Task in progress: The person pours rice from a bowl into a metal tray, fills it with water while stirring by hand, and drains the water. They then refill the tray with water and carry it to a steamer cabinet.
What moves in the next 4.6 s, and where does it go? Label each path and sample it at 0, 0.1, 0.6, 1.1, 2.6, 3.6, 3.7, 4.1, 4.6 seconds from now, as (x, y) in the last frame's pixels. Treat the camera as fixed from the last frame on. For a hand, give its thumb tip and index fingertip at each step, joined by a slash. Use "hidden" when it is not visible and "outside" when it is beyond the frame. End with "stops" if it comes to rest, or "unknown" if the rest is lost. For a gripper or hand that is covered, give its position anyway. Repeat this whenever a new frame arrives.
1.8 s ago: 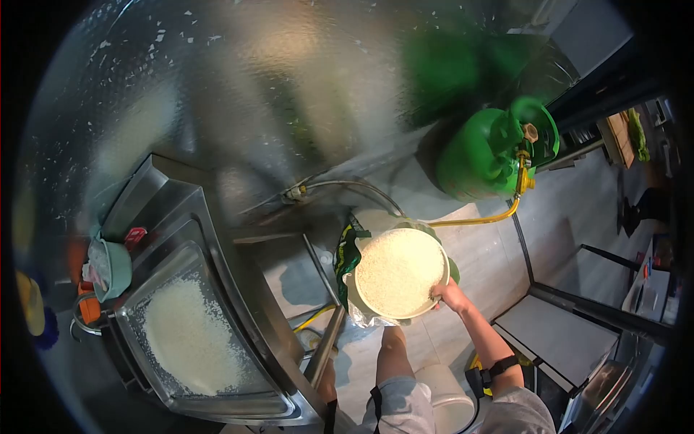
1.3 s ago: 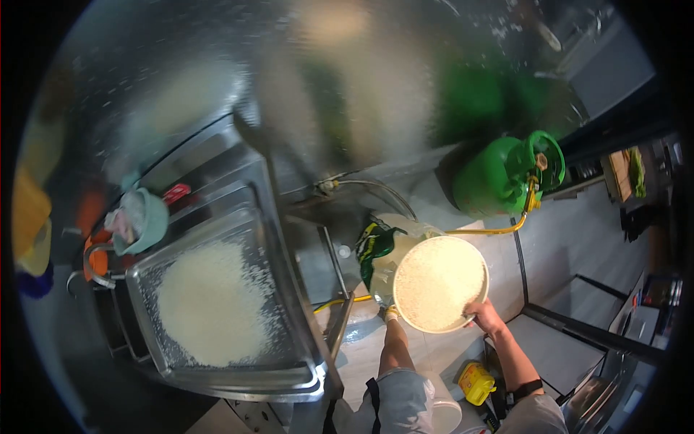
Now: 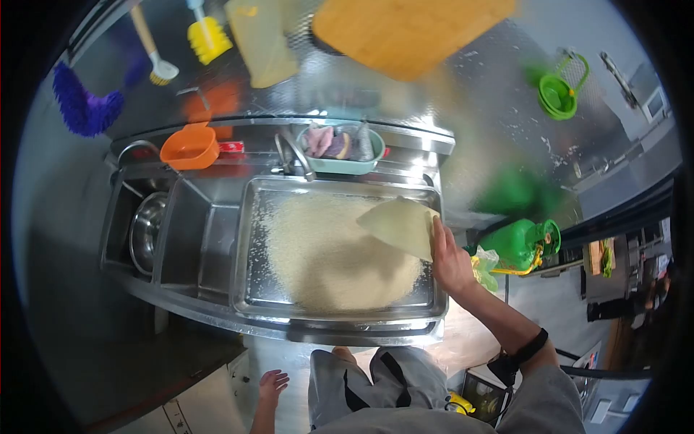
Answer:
pale round bowl: (399, 227) (409, 230) (498, 279) (479, 266) hidden hidden hidden hidden hidden
left hand: (275, 374)/(279, 371) (276, 373)/(279, 370) (290, 381)/(294, 383) (295, 403)/(295, 403) (252, 175)/(251, 173) (238, 264)/(235, 264) stops
right hand: (439, 247)/(441, 218) (451, 253)/(453, 223) (516, 300)/(509, 301) (484, 268)/(477, 271) (440, 306)/(442, 298) (444, 286)/(452, 277) (445, 286)/(451, 280) (447, 284)/(449, 282) (446, 285)/(449, 286)

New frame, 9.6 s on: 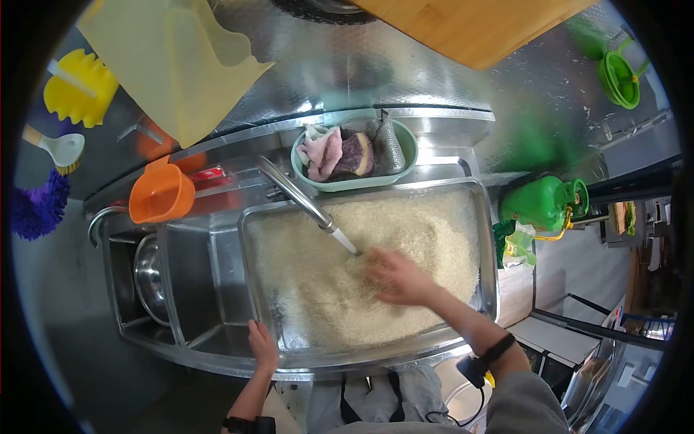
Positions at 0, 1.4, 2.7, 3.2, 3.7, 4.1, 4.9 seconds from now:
right hand: (381, 294)/(374, 259) (369, 279)/(366, 249) (359, 297)/(349, 267) (431, 284)/(447, 242) (362, 278)/(351, 259) (322, 287)/(311, 259) (359, 291)/(342, 272)

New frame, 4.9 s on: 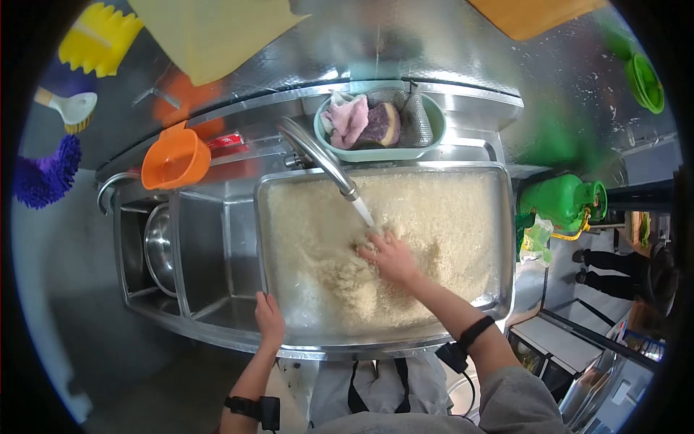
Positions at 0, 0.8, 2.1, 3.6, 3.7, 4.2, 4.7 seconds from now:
rectangular metal tray: (385, 252) (388, 248) (409, 239) (382, 255) (381, 258) (382, 251) (382, 248)
white rice: (385, 252) (389, 248) (403, 240) (380, 252) (379, 255) (378, 252) (378, 248)
left hand: (272, 295)/(271, 300) (271, 295)/(271, 297) (283, 165)/(287, 152) (271, 293)/(270, 296) stops
right hand: (374, 269)/(358, 247) (380, 297)/(369, 265) (445, 291)/(467, 250) (387, 272)/(379, 254) (399, 279)/(394, 258) (376, 278)/(364, 259) (359, 308)/(341, 274)

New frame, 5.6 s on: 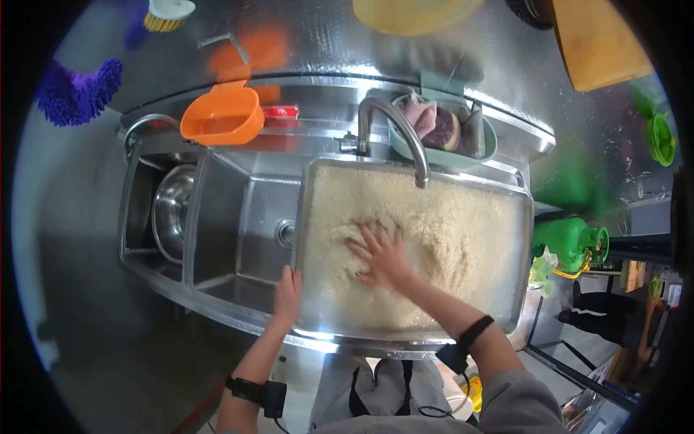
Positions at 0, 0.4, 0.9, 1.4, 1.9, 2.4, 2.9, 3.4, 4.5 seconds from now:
white rice: (410, 250) (409, 250) (414, 249) (420, 248) (422, 249) (429, 247) (423, 249) (423, 249) (413, 252)
right hand: (355, 285)/(346, 249) (392, 261)/(389, 224) (394, 289)/(390, 256) (432, 266)/(438, 236) (467, 258)/(482, 232) (487, 280)/(502, 256) (505, 271)/(496, 280) (518, 266)/(515, 258) (529, 265)/(526, 273)

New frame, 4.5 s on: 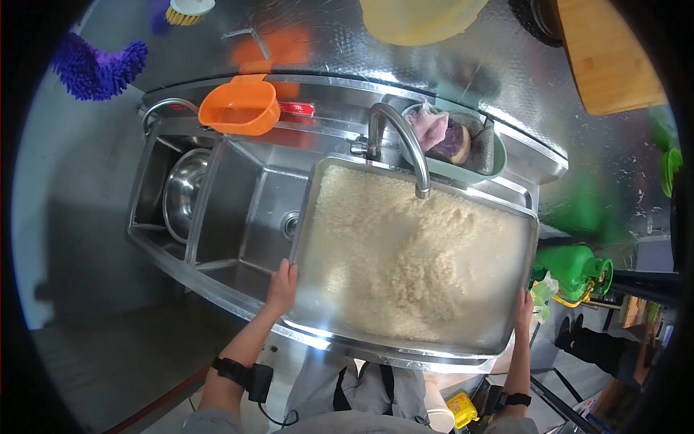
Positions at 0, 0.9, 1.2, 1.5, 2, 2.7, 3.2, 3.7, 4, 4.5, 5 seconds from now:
left hand: (296, 266)/(290, 270) (294, 262)/(289, 268) (295, 263)/(290, 268) (296, 261)/(291, 266) (287, 189)/(301, 185) (303, 179)/(316, 175) (299, 182)/(314, 180) (298, 186)/(306, 191) (286, 188)/(288, 196) (342, 262)/(357, 253) (294, 193)/(306, 191)
right hand: (526, 288)/(522, 297) (531, 296)/(525, 306) (526, 294)/(522, 304) (534, 296)/(528, 305) (533, 301)/(528, 307) (536, 304)/(532, 315) (534, 304)/(530, 314) (517, 300)/(514, 310) (517, 299)/(514, 309) (523, 301)/(521, 312) (531, 307)/(528, 317)

